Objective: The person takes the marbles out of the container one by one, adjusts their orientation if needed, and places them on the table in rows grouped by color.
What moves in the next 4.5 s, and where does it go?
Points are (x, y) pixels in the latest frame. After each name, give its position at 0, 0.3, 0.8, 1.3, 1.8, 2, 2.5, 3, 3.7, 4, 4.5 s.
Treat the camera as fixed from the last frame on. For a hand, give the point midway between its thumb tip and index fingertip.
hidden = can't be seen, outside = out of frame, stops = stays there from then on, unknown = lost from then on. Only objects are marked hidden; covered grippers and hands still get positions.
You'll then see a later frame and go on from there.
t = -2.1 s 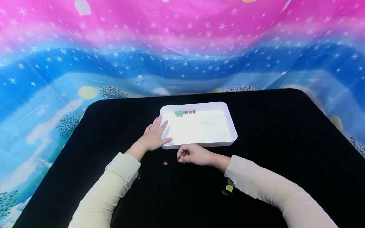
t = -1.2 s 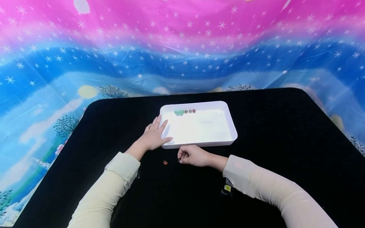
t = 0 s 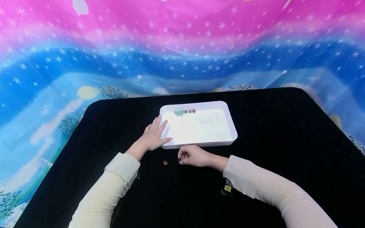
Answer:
right hand: (181, 162) (183, 162) (184, 160) (186, 153) (188, 143) (189, 139) (192, 129) (194, 123) (195, 115) (196, 114) (198, 112)

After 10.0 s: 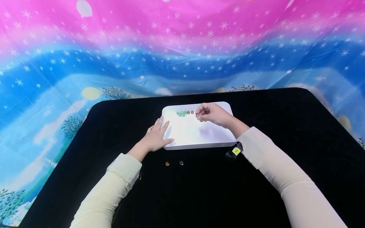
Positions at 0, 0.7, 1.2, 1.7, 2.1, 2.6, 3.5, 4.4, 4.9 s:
red glass marble: (198, 115) (202, 124) (202, 135) (202, 148) (200, 155) (199, 161) stops
right hand: (199, 117) (203, 126) (203, 137) (203, 150) (202, 157) (200, 163) (199, 163) (198, 164) (201, 162)

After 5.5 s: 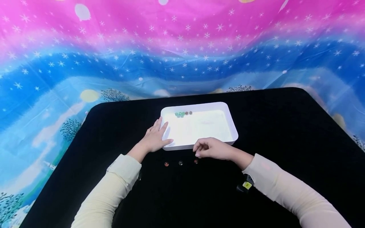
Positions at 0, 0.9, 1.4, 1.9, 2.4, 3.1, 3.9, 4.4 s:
right hand: (196, 154) (196, 127) (196, 118) (194, 109) (194, 103) (196, 104) (194, 110) (193, 112)

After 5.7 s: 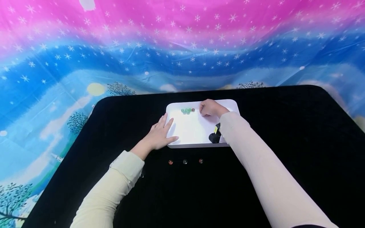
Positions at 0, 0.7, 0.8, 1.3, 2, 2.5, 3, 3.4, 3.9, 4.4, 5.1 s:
brownish glass marble: (201, 112) (201, 108) (201, 108) (203, 111) (209, 118) (212, 126) (217, 136) (218, 145) (219, 152) (220, 160) (220, 162)
right hand: (204, 114) (202, 109) (202, 109) (203, 112) (209, 119) (213, 127) (218, 137) (219, 145) (220, 154) (220, 161) (220, 164)

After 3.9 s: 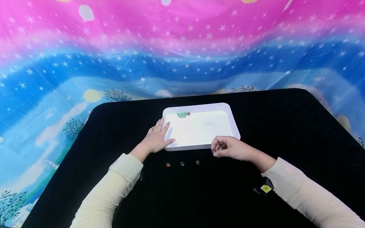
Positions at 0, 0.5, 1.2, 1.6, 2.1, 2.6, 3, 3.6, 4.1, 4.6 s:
brownish glass marble: (214, 151) (215, 159) (215, 161) stops
right hand: (215, 153) (215, 160) (215, 163) (215, 162) (214, 163) (215, 163) (217, 161) (213, 152) (208, 135) (204, 126)

